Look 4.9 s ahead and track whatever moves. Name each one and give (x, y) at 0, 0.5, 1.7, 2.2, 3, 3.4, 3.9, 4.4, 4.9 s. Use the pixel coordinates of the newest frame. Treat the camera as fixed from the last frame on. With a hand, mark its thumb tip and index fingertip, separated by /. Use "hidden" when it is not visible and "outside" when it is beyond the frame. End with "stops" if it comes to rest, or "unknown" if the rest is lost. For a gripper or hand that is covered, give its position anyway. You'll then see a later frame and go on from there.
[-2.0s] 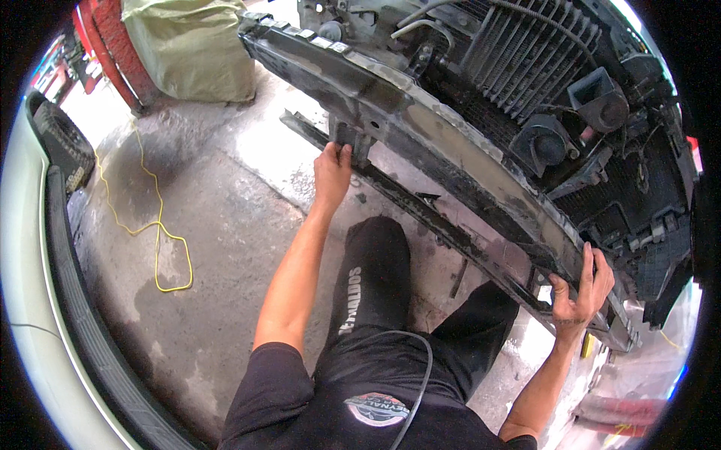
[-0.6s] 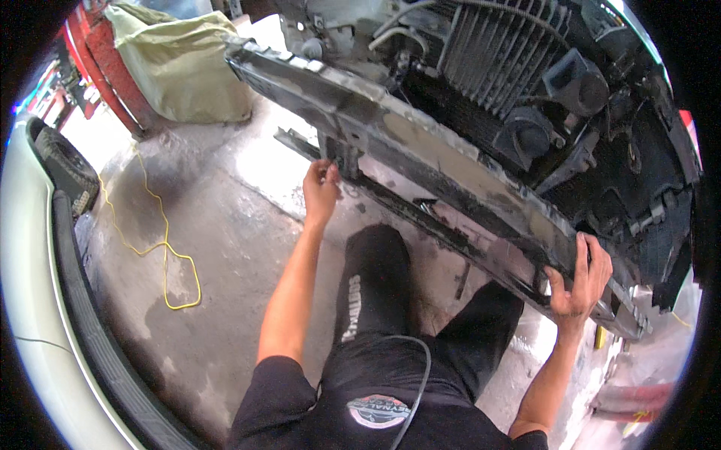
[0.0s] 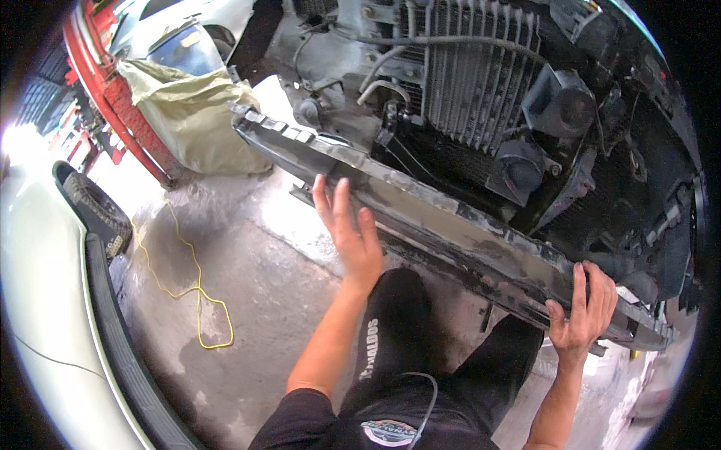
dark metal bumper reinforcement bar: (439, 223) (422, 203) (510, 273) (531, 265) (567, 279) (566, 288) (566, 305) (548, 323) (528, 241)
left hand: (365, 209)/(338, 182) (392, 222)/(349, 195) (409, 258)/(376, 244) (418, 269)/(401, 241) (505, 277)/(515, 216) (515, 283)/(517, 217) (507, 277)/(516, 215) (487, 284)/(496, 239) (490, 304)/(507, 253)
right hand: (552, 301)/(583, 264) (554, 289)/(587, 254) (548, 304)/(565, 281) (549, 318)/(566, 300) (560, 329)/(546, 329) (556, 329)/(548, 330) (554, 335)/(542, 328) (536, 351)/(521, 347) (545, 401)/(530, 396)

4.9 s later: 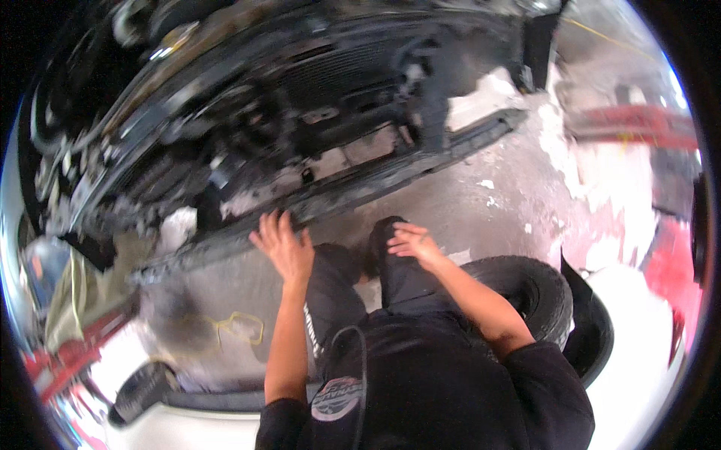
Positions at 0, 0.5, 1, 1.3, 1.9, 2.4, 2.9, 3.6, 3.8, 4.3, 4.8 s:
left hand: (305, 232)/(286, 212) (265, 286)/(249, 272) (72, 167)/(60, 169) (80, 158)/(70, 159) (78, 175)/(72, 166) (78, 179)/(73, 168) (83, 177)/(74, 167) (85, 180)/(76, 168) (85, 176)/(76, 165) (87, 171)/(79, 160) (86, 169)/(79, 158)
right hand: (399, 231)/(395, 226) (437, 141)/(432, 123) outside outside outside outside outside outside outside (360, 4)/outside (363, 2)/outside

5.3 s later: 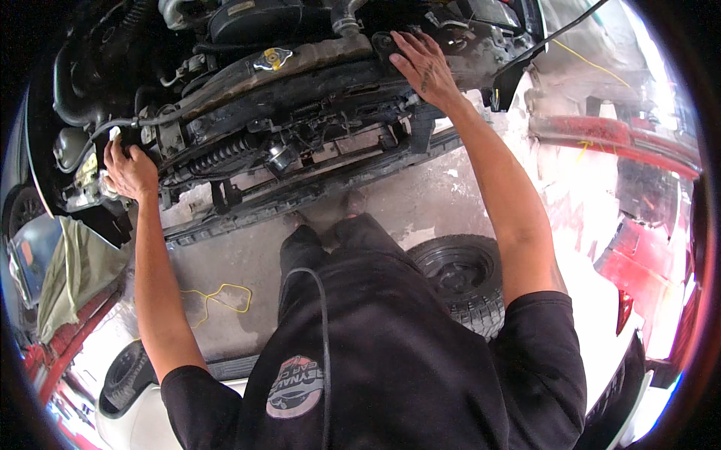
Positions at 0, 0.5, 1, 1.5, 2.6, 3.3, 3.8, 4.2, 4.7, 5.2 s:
left hand: (129, 146)/(117, 135) (127, 146)/(115, 136) (123, 148)/(110, 139) (122, 150)/(108, 140) (121, 149)/(110, 142) (275, 38)/(262, 27) (268, 35)/(253, 35) (273, 40)/(262, 38) (278, 46)/(268, 41) (276, 49)/(266, 42)
right hand: (392, 59)/(394, 32) (388, 62)/(392, 35) (380, 58)/(384, 34) (379, 62)/(382, 36) (381, 72)/(389, 42) (418, 257)/(418, 254) (422, 255)/(423, 252) (407, 227)/(408, 224) (374, 179)/(383, 171) (375, 178)/(383, 177)

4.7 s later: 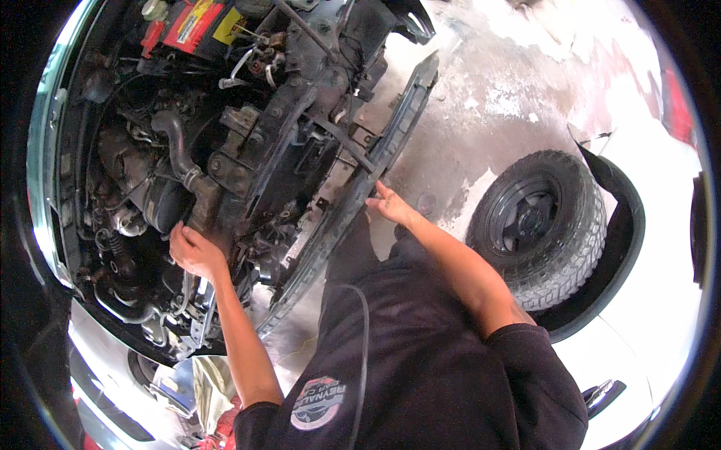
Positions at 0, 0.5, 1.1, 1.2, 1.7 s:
right hand: (367, 202)/(378, 181) (368, 202)/(381, 188) (366, 197)/(377, 191) (367, 199)/(374, 191) (406, 216)/(407, 206)

